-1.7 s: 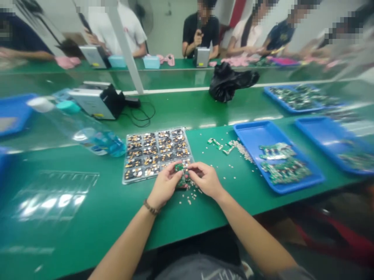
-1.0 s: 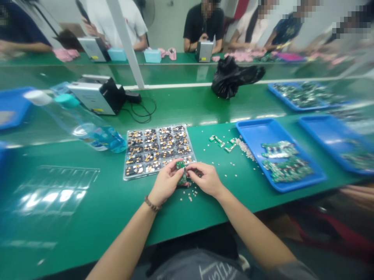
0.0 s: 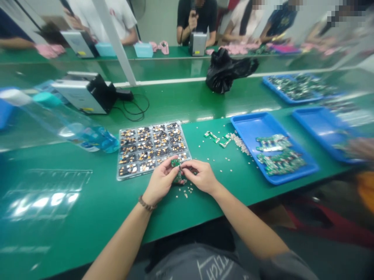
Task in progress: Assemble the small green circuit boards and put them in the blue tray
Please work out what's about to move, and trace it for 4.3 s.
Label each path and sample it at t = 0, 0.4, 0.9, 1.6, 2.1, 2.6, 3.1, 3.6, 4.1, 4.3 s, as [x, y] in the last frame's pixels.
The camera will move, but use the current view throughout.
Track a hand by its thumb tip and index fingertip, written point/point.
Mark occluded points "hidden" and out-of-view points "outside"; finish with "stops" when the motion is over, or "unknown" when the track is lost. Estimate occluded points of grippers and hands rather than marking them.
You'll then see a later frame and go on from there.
small green circuit board: [178, 168] [177, 168] [176, 168] [221, 139] [261, 145] hidden hidden hidden hidden hidden
small green circuit board: [226, 142] [226, 142] [226, 142] [226, 142] [226, 142] [226, 142] [219, 146] [176, 169] [184, 172] [183, 171]
left hand: [181, 168]/[179, 156] [182, 167]/[179, 156] [182, 168]/[179, 158] [179, 166]/[174, 155] [184, 173]/[183, 161] [187, 174]/[185, 163] [185, 172]/[183, 161] [182, 169]/[183, 160] [186, 172]/[185, 163] [185, 171]/[184, 163]
right hand: [185, 170]/[180, 168] [185, 170]/[180, 168] [183, 172]/[179, 170] [225, 146]/[223, 144] [260, 143]/[261, 144] [233, 140]/[236, 138] [215, 157]/[218, 140] [182, 169]/[180, 163] [188, 167]/[189, 169] [205, 160]/[204, 161]

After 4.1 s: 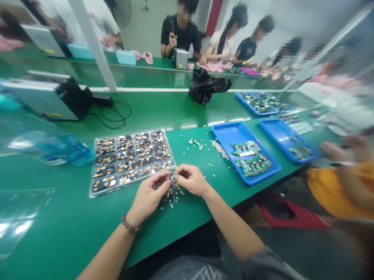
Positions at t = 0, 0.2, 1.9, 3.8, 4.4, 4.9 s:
small green circuit board: [170, 182] [169, 180] [165, 178] [161, 194] [161, 194] hidden
left hand: [172, 181]/[171, 172] [171, 181]/[169, 172] [171, 179]/[171, 173] [176, 190]/[175, 190] [175, 191]/[175, 187] [175, 191]/[176, 187]
right hand: [174, 176]/[174, 178] [191, 167]/[190, 169] [177, 172]/[179, 171] [103, 186]/[101, 189] [111, 187]/[111, 190] [108, 184]/[110, 185]

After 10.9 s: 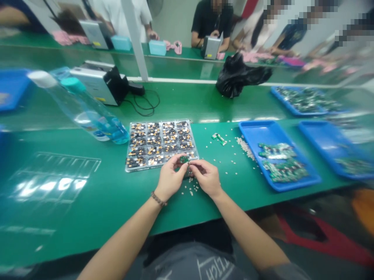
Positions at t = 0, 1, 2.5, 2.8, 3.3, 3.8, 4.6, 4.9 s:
small green circuit board: [185, 163] [274, 157] hidden hidden hidden hidden hidden hidden
small green circuit board: [219, 138] [219, 138] [183, 160] [178, 159] [186, 157] [186, 169] [189, 176] [189, 172]
left hand: [189, 164]/[187, 155] [191, 166]/[191, 160] [190, 163]/[191, 160] [187, 160]/[186, 159] [190, 162]/[187, 160] [194, 170]/[192, 161] [197, 180]/[198, 178] [197, 174]/[193, 170]
right hand: [192, 167]/[189, 163] [271, 154]/[273, 157] [189, 159]/[187, 161] [195, 167]/[193, 169] [198, 167]/[197, 171] [200, 170]/[195, 167] [160, 159]/[160, 159] [161, 146]/[161, 147]

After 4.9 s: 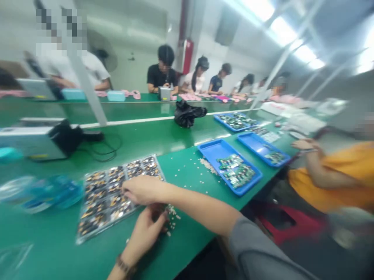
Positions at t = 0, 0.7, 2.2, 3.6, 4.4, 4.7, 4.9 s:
small green circuit board: [160, 212] [160, 202] [160, 202] outside [165, 261] [162, 259] [159, 250]
left hand: [170, 210]/[167, 207] [164, 201]/[160, 195] [164, 203]/[162, 196] [171, 259]/[170, 238] [172, 248]/[168, 226] [171, 246]/[168, 226] [171, 243]/[167, 226]
right hand: [128, 193]/[129, 194] [168, 201]/[167, 198] [168, 203]/[164, 202] [181, 254]/[174, 252] [177, 246]/[173, 245] [176, 246]/[172, 244] [173, 246]/[168, 248]

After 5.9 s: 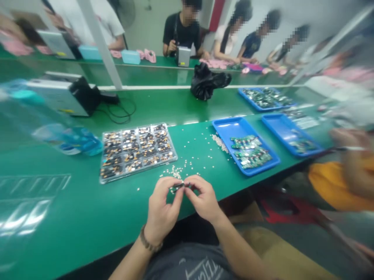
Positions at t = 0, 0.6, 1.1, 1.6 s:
small green circuit board: [179, 187] [241, 152] hidden hidden
left hand: [182, 191]/[184, 181] [145, 178]/[138, 169] [150, 182]/[152, 181] [132, 185]/[132, 195]
right hand: [184, 189]/[181, 187] [240, 148]/[240, 149] [171, 158]/[172, 160] [192, 165]/[190, 167]

